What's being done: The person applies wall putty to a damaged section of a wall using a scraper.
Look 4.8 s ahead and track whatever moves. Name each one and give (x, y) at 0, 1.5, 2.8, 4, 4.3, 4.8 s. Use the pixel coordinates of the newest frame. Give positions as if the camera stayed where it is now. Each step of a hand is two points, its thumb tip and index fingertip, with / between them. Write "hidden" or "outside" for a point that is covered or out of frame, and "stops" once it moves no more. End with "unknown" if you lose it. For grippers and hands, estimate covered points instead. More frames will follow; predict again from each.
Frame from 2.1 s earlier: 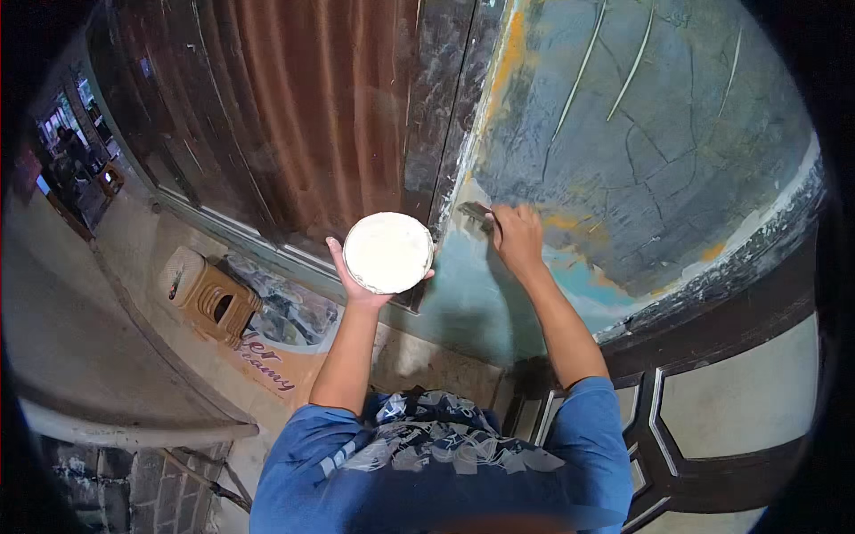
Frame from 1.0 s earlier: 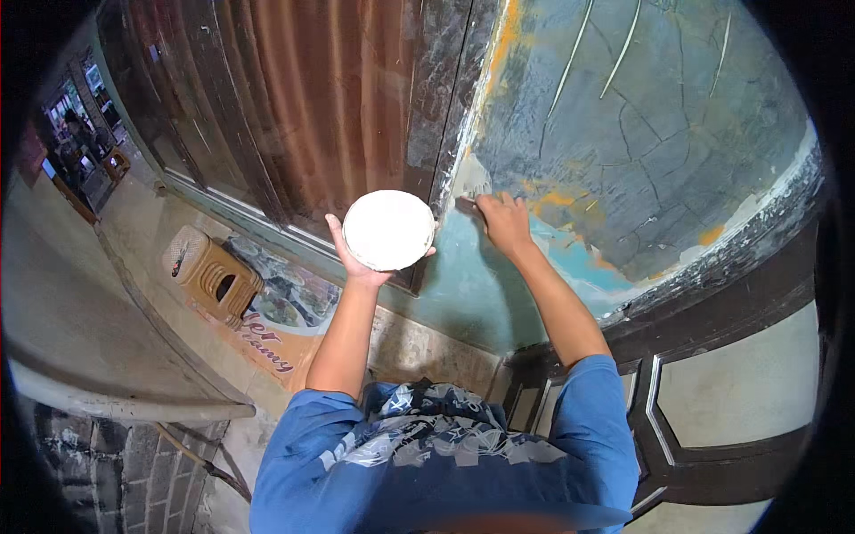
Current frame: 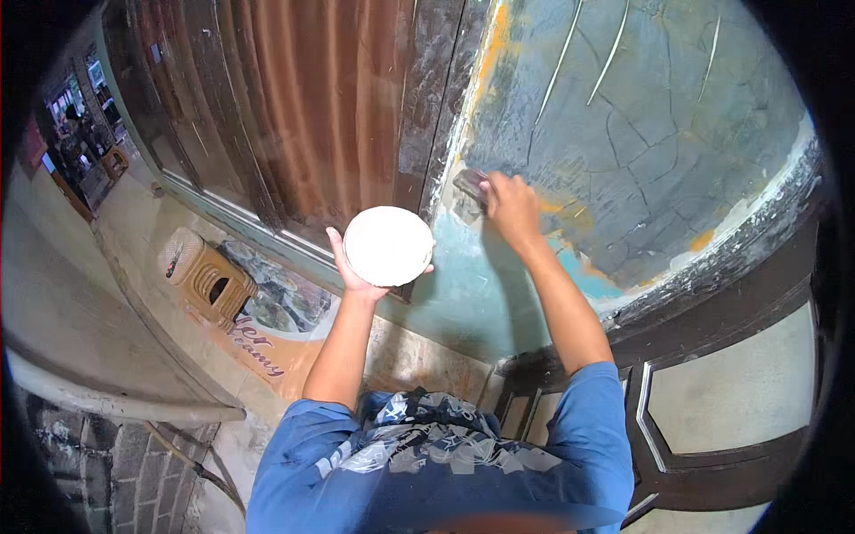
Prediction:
round tub of white putty: (387, 246) (375, 252) (381, 236) (386, 231) (389, 233) (425, 245)
red plastic putty scraper: (472, 184) (466, 206) (465, 216) (469, 203) (471, 200) (493, 242)
left hand: (324, 230)/(392, 206) (311, 238)/(375, 213) (320, 219)/(385, 199) (327, 211)/(395, 196) (329, 213)/(397, 198) (364, 220)/(432, 208)
right hand: (489, 189)/(490, 184) (482, 210)/(481, 202) (484, 225)/(479, 211) (484, 215)/(481, 204) (487, 212)/(484, 203) (501, 221)/(495, 222)

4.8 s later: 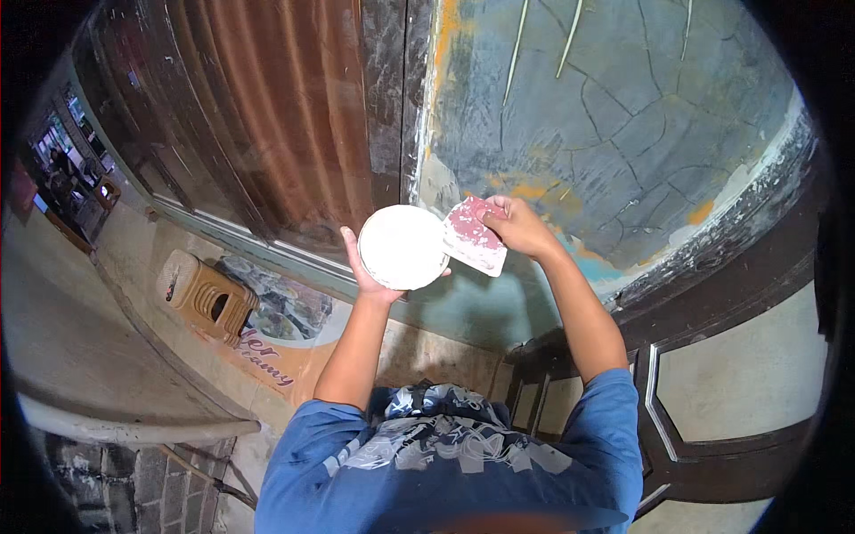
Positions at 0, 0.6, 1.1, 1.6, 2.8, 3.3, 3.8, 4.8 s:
round tub of white putty: (403, 247) (433, 262) (421, 267) (378, 261) (374, 253) (371, 259) (368, 261) hidden
red plastic putty scraper: (476, 235) (503, 245) (490, 206) (453, 202) (456, 198) (450, 208) (446, 213) (447, 217)
left hand: (338, 229)/(407, 207) (368, 240)/(438, 221) (357, 249)/(426, 231) (315, 253)/(379, 223) (311, 239)/(378, 214) (308, 248)/(373, 221) (303, 252)/(369, 221) unknown
right hand: (481, 212)/(476, 213) (512, 220)/(506, 223) (507, 193)/(503, 189) (472, 214)/(465, 200) (474, 210)/(468, 200) (468, 216)/(461, 205) stops

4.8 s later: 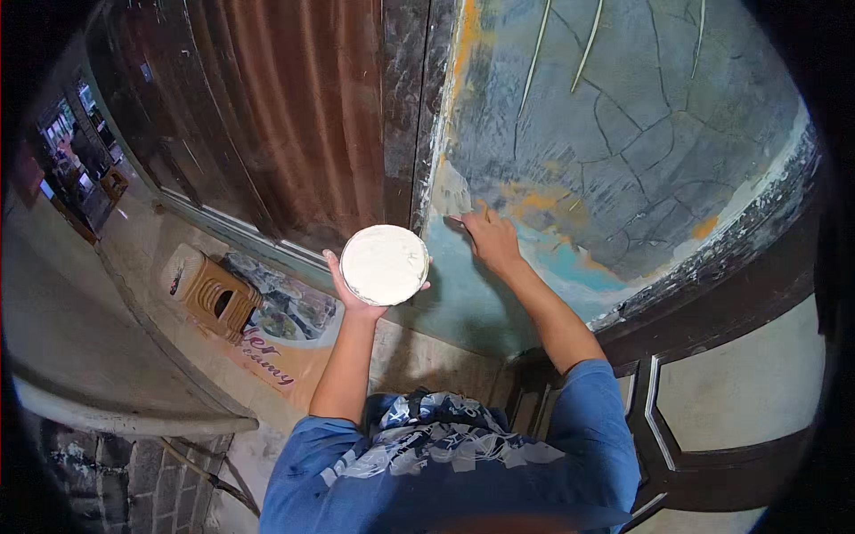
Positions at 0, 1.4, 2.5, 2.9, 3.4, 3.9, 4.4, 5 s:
round tub of white putty: hidden (420, 259) (375, 250) (376, 251) (376, 251) hidden hidden (379, 250)
red plastic putty scraper: (456, 223) (484, 237) (468, 221) (470, 222) (470, 216) (470, 220) (462, 225) (465, 226)
right hand: (475, 229)/(466, 217) (501, 216)/(492, 213) (485, 229)/(486, 221) (488, 233)/(485, 223) (487, 230)/(484, 218) (485, 232)/(483, 220) stops

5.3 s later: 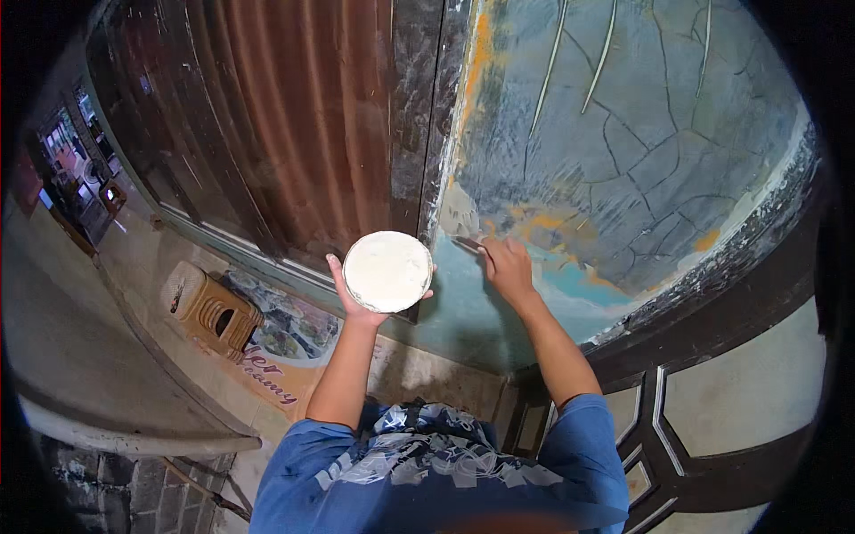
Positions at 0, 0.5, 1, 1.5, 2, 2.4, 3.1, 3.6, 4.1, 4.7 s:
round tub of white putty: (387, 271) (386, 272) (389, 273) (390, 270) (388, 268) (391, 268) (389, 270) (385, 278) (396, 278) (411, 283)
red plastic putty scraper: (470, 246) (470, 244) (473, 249) (477, 252) (480, 246) (483, 252) (490, 231) (482, 240) (490, 238) (478, 274)
left hand: (326, 255)/(394, 233) (324, 255)/(390, 233) (327, 256)/(393, 235) (328, 253)/(396, 231) (328, 250)/(395, 229) (328, 250)/(398, 230) (327, 254)/(396, 234) (324, 261)/(391, 239) (334, 258)/(403, 239) (352, 260)/(418, 246)
right hand: (488, 254)/(484, 243) (487, 252)/(485, 239) (490, 254)/(489, 246) (492, 254)/(493, 246) (498, 252)/(497, 243) (499, 258)/(497, 248) (504, 243)/(505, 235) (500, 247)/(499, 240) (508, 226)/(507, 222) (482, 256)/(476, 255)

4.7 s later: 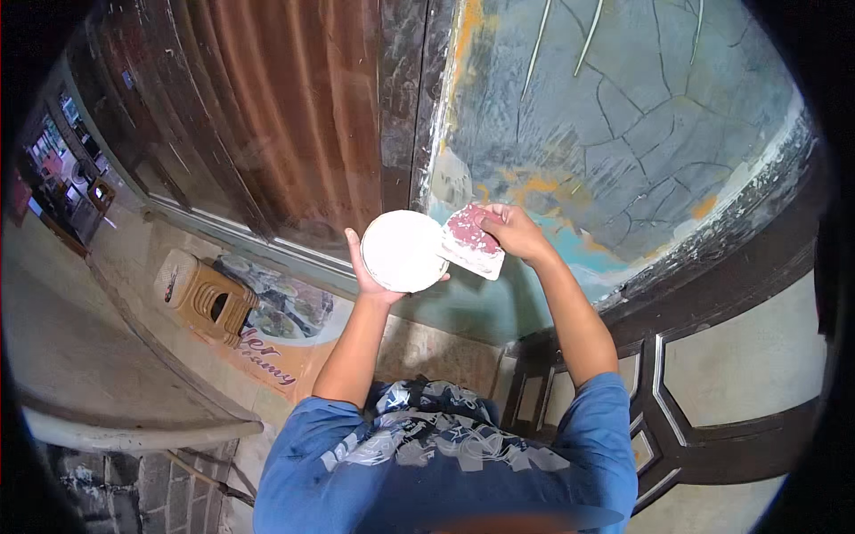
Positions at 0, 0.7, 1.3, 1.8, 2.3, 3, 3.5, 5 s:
round tub of white putty: (405, 251) (402, 249) (360, 255) (356, 250) (358, 252) (363, 252) (382, 249) (363, 248)
red plastic putty scraper: (473, 240) (474, 239) (445, 202) (447, 203) (452, 196) (448, 210) (448, 232) (448, 201)
left hand: (344, 230)/(411, 213) (341, 229)/(410, 213) (299, 247)/(362, 217) (295, 243)/(357, 212) (296, 243)/(359, 213) (300, 243)/(364, 214) (320, 235)/(382, 212) (301, 239)/(363, 211)
right hand: (476, 222)/(471, 221) (479, 221)/(468, 219) (462, 210)/(459, 198) (469, 212)/(461, 199) (472, 209)/(466, 197) (464, 217)/(459, 207) (454, 209)/(449, 207) (465, 210)/(462, 197)

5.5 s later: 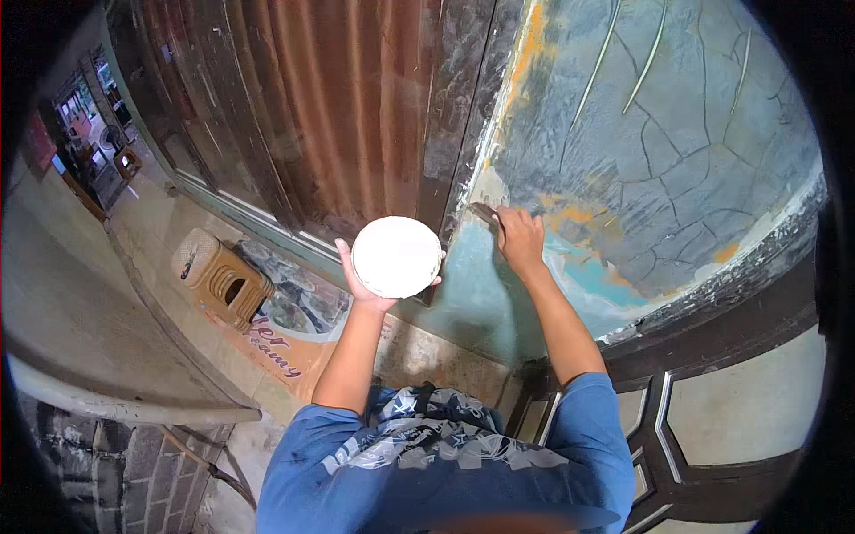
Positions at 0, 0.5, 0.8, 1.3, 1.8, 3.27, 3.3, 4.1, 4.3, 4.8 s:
round tub of white putty: (395, 256) (395, 257) (396, 257) (394, 258) (401, 255) (397, 258) (398, 256) (401, 257) (406, 257) (416, 257)
red plastic putty scraper: (485, 212) (483, 217) (488, 216) (485, 215) (481, 222) (485, 229) (487, 225) (478, 232) (489, 211) (481, 250)
right hand: (499, 226)/(496, 212) (500, 230)/(498, 217) (500, 232)/(500, 218) (501, 228)/(497, 216) (499, 237)/(492, 221) (499, 239)/(494, 228) (501, 235)/(496, 223) (498, 243)/(490, 229) (505, 221)/(505, 207) (488, 231)/(484, 230)

